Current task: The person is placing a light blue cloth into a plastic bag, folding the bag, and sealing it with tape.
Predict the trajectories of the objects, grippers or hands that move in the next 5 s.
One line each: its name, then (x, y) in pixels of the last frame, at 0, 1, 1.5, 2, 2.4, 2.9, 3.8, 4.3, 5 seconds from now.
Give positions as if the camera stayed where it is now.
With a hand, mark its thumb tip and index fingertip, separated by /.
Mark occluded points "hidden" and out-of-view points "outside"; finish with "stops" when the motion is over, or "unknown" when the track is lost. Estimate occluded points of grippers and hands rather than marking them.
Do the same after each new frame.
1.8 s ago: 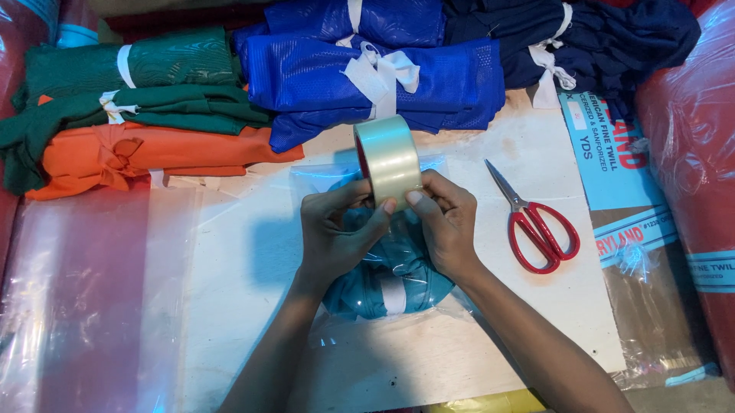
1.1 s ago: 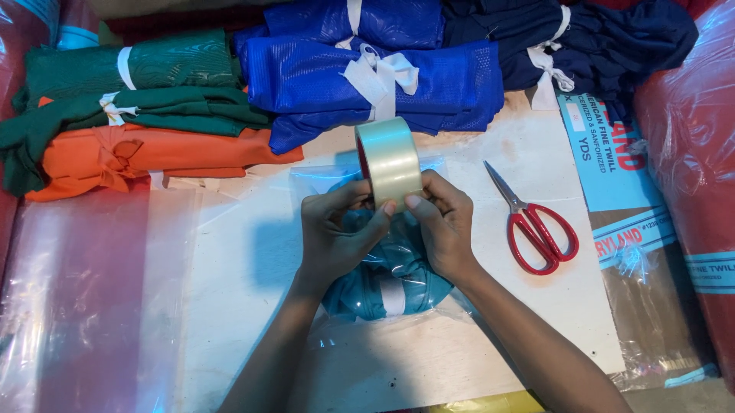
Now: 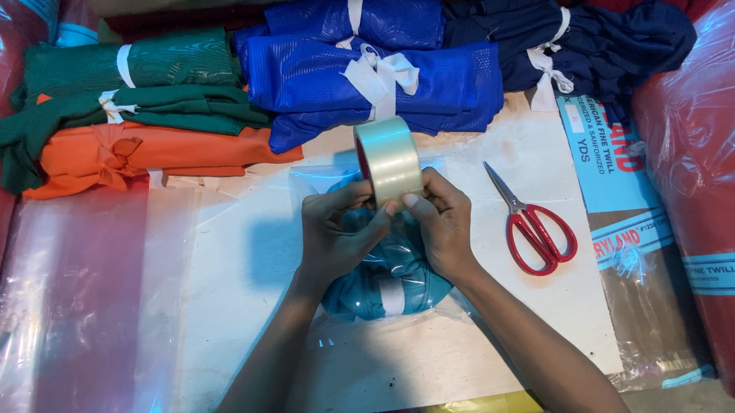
left hand: (389, 195)/(401, 176) (400, 205)/(400, 183) (397, 208)/(394, 186) (399, 210)/(399, 181) (399, 211)/(401, 183) (398, 208)/(400, 183) (402, 207)/(408, 187) (400, 207)/(405, 189) (409, 215)/(407, 195)
right hand: (409, 193)/(395, 190) (408, 196)/(395, 186) (406, 194)/(396, 189) (401, 198)/(392, 178) (407, 195)/(396, 176) (405, 198)/(397, 174) stops

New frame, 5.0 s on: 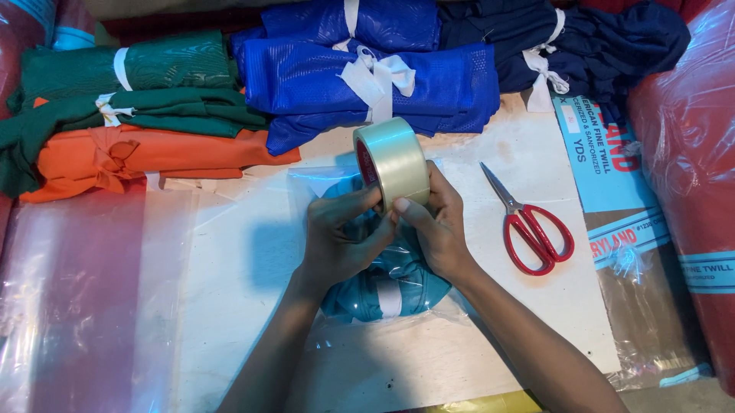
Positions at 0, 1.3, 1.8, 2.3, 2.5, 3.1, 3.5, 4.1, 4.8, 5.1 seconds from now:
right hand: (400, 197)/(394, 171) (403, 199)/(393, 165) (404, 194)/(393, 168) (407, 194)/(395, 169) (408, 191)/(396, 168) (413, 193)/(397, 171) (414, 194)/(395, 172) (420, 197)/(395, 174) (428, 194)/(397, 177) (434, 188)/(401, 184)

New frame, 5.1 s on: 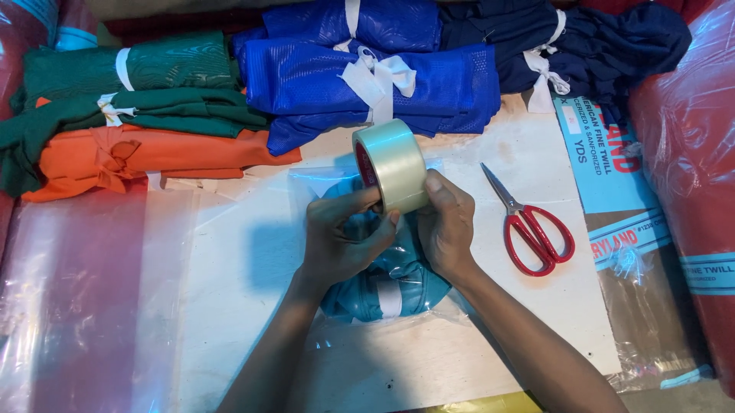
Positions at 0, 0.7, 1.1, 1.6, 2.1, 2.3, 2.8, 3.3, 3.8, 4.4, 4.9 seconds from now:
roll of clear packing tape: (392, 166) (388, 164) (388, 164) (385, 162) (384, 161) (384, 161) (380, 160) (384, 153) (344, 154) (343, 159) (351, 159)
left hand: (394, 211)/(399, 193) (394, 211)/(394, 189) (380, 199)/(385, 174) (374, 197)/(383, 173) (376, 198)/(381, 176) (377, 197)/(382, 177) (378, 198)/(377, 174) (387, 192)/(376, 158) (379, 186)/(370, 160) (380, 189)/(385, 163) (385, 193)/(391, 163)
right hand: (434, 188)/(402, 184) (429, 191)/(398, 180) (414, 200)/(387, 176) (407, 200)/(383, 175) (405, 200)/(380, 177) (404, 198)/(379, 174) (398, 200)/(374, 178) (409, 188)/(388, 160) (388, 189)/(403, 158) (392, 189)/(394, 178) (397, 189)/(399, 180)

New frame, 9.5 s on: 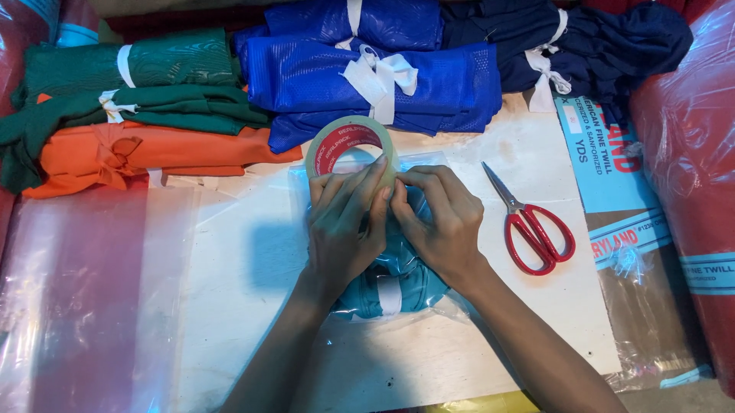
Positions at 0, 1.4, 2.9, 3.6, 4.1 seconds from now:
left hand: (382, 188)/(387, 161) (375, 186)/(374, 158) (383, 197)/(373, 167) stops
right hand: (391, 184)/(399, 175) (385, 186)/(394, 173) (398, 182)/(403, 172) (407, 177)/(406, 180) (400, 179)/(405, 177)

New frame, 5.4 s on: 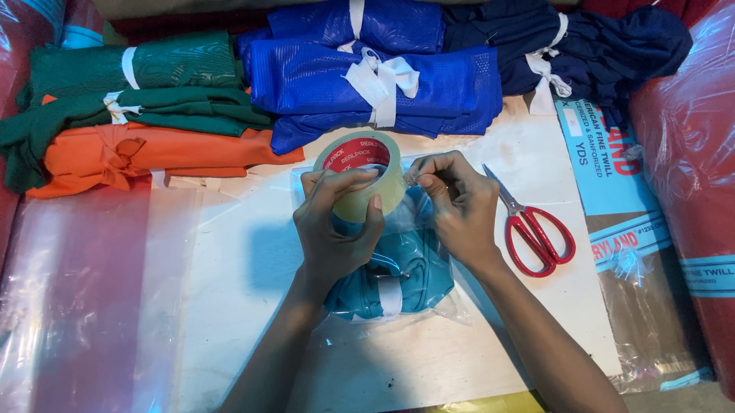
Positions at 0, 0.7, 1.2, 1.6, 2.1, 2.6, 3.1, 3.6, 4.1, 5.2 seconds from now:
roll of clear packing tape: (358, 174) (357, 173) (358, 175) (386, 185) (408, 251) (410, 256) (414, 261) (410, 264) stops
left hand: (381, 201)/(371, 174) (377, 196)/(363, 170) (377, 198)/(367, 172) (411, 207)/(396, 159) (404, 236)/(377, 185) (414, 257)/(421, 218) (420, 275)/(422, 206) (419, 279)/(419, 208) (418, 277)/(421, 218) (416, 272)/(419, 186)
right hand: (423, 169)/(419, 177) (429, 165)/(421, 173) (423, 164)/(419, 169) (446, 157)/(453, 150) (399, 174)/(411, 143) (402, 181)/(414, 149) (408, 187)/(424, 147) (421, 179)/(424, 155) (418, 199)/(434, 166) (525, 252)/(541, 219)

